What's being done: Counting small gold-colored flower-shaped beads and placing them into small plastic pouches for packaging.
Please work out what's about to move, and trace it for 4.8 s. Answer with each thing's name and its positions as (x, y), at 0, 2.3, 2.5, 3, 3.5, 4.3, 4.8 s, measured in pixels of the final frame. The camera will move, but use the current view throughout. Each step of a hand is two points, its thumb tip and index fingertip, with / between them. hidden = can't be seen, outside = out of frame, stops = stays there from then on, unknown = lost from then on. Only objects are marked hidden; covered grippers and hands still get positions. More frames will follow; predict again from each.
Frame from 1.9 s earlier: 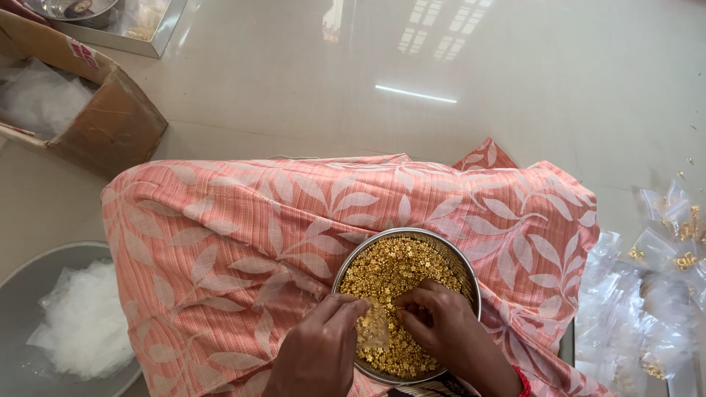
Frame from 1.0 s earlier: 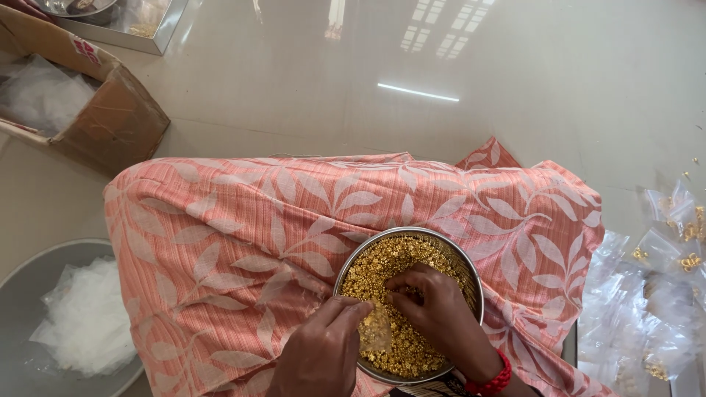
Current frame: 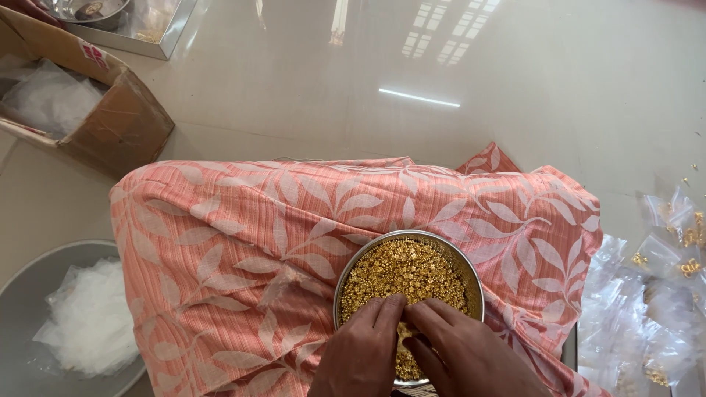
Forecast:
small clear plastic pouch: hidden (309, 313) (306, 327) (336, 311) (368, 314) (379, 305) (386, 310)
left hand: (391, 326)/(395, 293) (294, 299)/(274, 268) (296, 304)/(280, 289) (317, 302)/(323, 309) (365, 309)/(352, 325) (354, 322)/(361, 299) (360, 320)/(352, 321)
right hand: (410, 345)/(404, 313) (643, 264)/(637, 254) (513, 285)/(510, 262) (381, 327)/(373, 288) (378, 338)/(376, 317) (405, 311)/(416, 300) (395, 328)/(399, 287)

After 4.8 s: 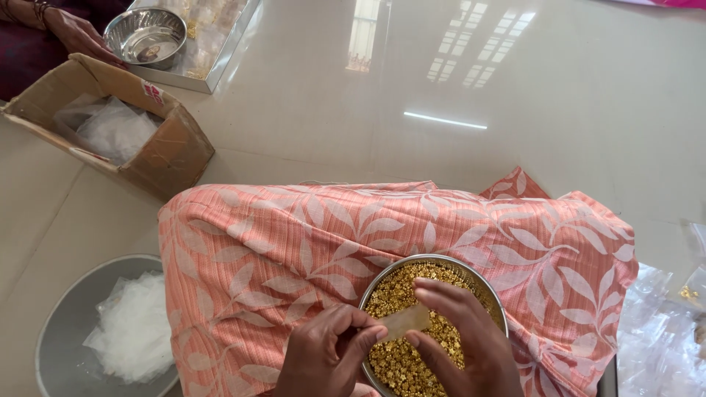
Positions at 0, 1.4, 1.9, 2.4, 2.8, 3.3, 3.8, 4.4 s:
small clear plastic pouch: (403, 322) (394, 343) (393, 345) (389, 348) (388, 343) (387, 346) (394, 356) (397, 350)
left hand: (378, 331)/(370, 331) (382, 344)/(371, 324) (381, 342)/(375, 326) (382, 340)/(384, 323) (397, 345)/(393, 321) (372, 330)/(383, 329) (375, 330)/(380, 327) (377, 343)/(391, 332)
right hand: (411, 340)/(416, 300) (404, 361)/(408, 342) (406, 352)/(413, 340) (398, 362)/(398, 341) (406, 360)/(401, 339) (404, 363)/(396, 340) (417, 362)/(407, 334) (456, 323)/(443, 314)

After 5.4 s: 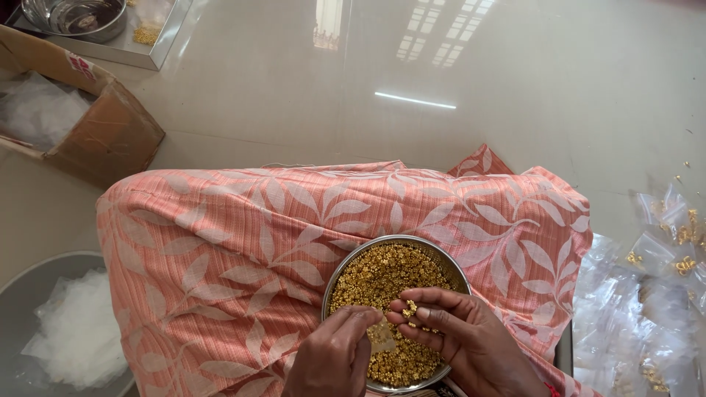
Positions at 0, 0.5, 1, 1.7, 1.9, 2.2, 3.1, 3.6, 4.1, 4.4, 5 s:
small clear plastic pouch: (381, 337) (382, 337) (382, 336) (382, 337) (381, 337) (382, 338) (382, 335) (381, 327) (410, 326) stops
pinch of gold flower beads: (410, 312) (411, 313) (410, 311) (405, 312) (406, 313) (406, 313) (411, 312) (420, 315) (430, 326) hidden hidden
left hand: (364, 334)/(375, 316) (368, 334)/(378, 313) (367, 334)/(379, 315) (365, 331)/(375, 314) (365, 331)/(375, 314) (366, 330)/(375, 315) (367, 329)/(378, 314) (368, 321)/(375, 305) (401, 321)/(403, 301) stops
right hand: (427, 307)/(407, 297) (420, 329)/(404, 298) (417, 325)/(403, 297) (418, 316)/(402, 298) (420, 311)/(402, 299) (422, 309)/(402, 298) (430, 320)/(403, 295) (445, 316)/(414, 299) (456, 329)/(425, 311) (436, 334)/(416, 310) (439, 324)/(420, 300)

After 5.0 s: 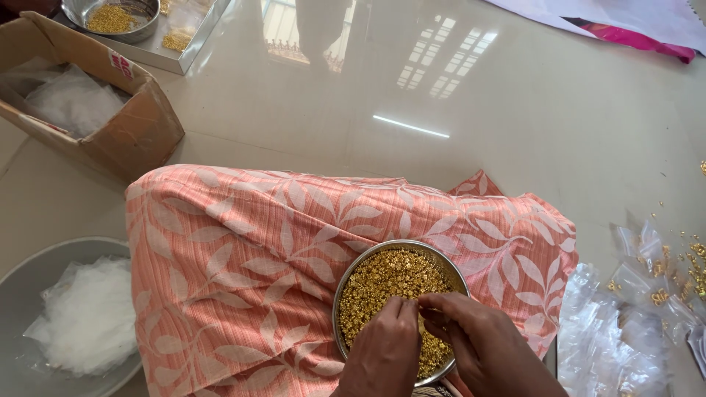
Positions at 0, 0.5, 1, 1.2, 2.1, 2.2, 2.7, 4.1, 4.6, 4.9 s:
thin bunch of clear plastic pouches: hidden hidden hidden hidden hidden hidden hidden (168, 247) (263, 247) (323, 247)
left hand: (407, 322)/(411, 303) (410, 327)/(412, 305) (409, 321)/(416, 310) (401, 312)/(403, 298) (399, 307)/(409, 295) (401, 305)/(409, 295) (84, 262)/(81, 249) (191, 277)/(188, 266) (121, 281)/(94, 273) (120, 306)/(89, 300)
right hand: (444, 326)/(426, 303) (442, 338)/(422, 299) (420, 349)/(418, 308) (430, 337)/(423, 315) outside (595, 361)/(609, 364) (481, 253)/(484, 235) (402, 325)/(394, 314) stops

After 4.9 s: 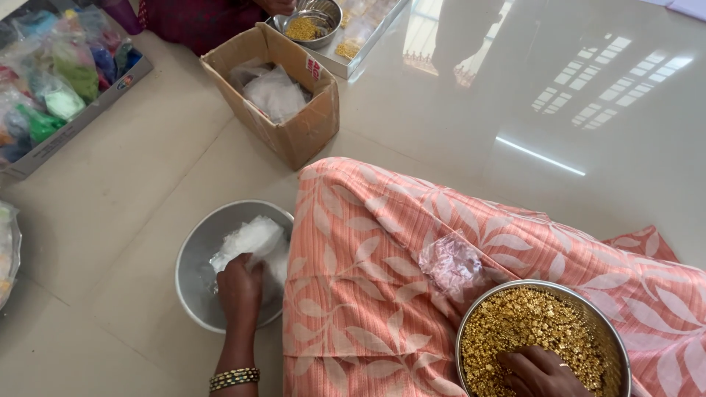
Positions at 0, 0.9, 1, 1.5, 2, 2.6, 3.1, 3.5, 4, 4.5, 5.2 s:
stack of clear plastic pouches: (252, 243) (393, 250) (420, 287) (431, 306) (402, 299) stops
small clear plastic pouch: hidden hidden hidden hidden (489, 258) (535, 332) (555, 329) (537, 339) (532, 365) (545, 388) (548, 371)
pinch of gold flower beads: hidden hidden hidden (532, 358) hidden hidden hidden hidden hidden hidden (588, 383)
left hand: (264, 266)/(245, 255) (353, 267)/(357, 248) (388, 298)/(394, 278) (448, 265)/(437, 244) (468, 254)/(459, 254) (527, 318)/(514, 296) (537, 354)/(531, 307) (522, 331)/(537, 318) (517, 352)/(530, 332) (535, 367)/(542, 352) (522, 354)/(532, 332)
right hand: (510, 380)/(500, 355) (513, 384)/(501, 361) (514, 383)/(504, 360) (550, 357)/(524, 340) (542, 369)/(523, 354) (557, 350)/(543, 349) (576, 338)/(560, 336) (556, 351)/(543, 348) (540, 390)/(536, 364) (559, 371)/(549, 369) (603, 392)/(573, 356)

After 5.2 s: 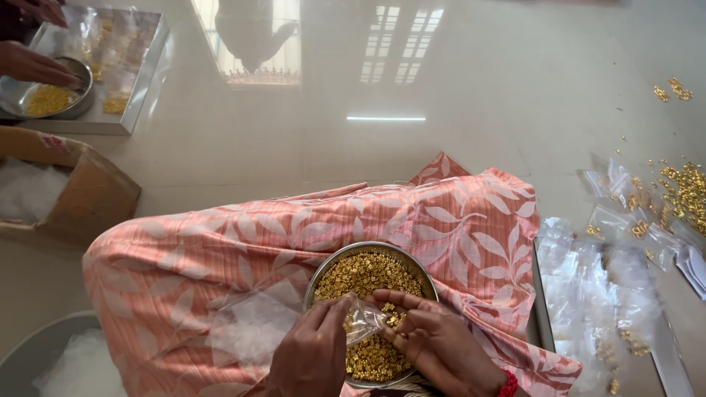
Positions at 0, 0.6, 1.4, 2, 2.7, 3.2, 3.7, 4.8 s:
small clear plastic pouch: (365, 322) (335, 346) (325, 348) (327, 348) (327, 349) (328, 347) (329, 349) (336, 353)
pinch of gold flower beads: (393, 314) (372, 327) (360, 319) stops
left hand: (341, 322)/(346, 297) (308, 346)/(318, 318) (302, 348)/(309, 322) (302, 346)/(310, 320) (304, 347)/(311, 321) (306, 348)/(311, 320) (306, 349)/(313, 321) (313, 352)/(321, 322)
right hand: (401, 316)/(380, 298) (381, 333)/(361, 314) (364, 315)/(342, 304) (374, 312)/(349, 304) (376, 317)/(347, 302) (382, 331)/(348, 299) (375, 322)/(347, 300) (372, 315)/(361, 308)

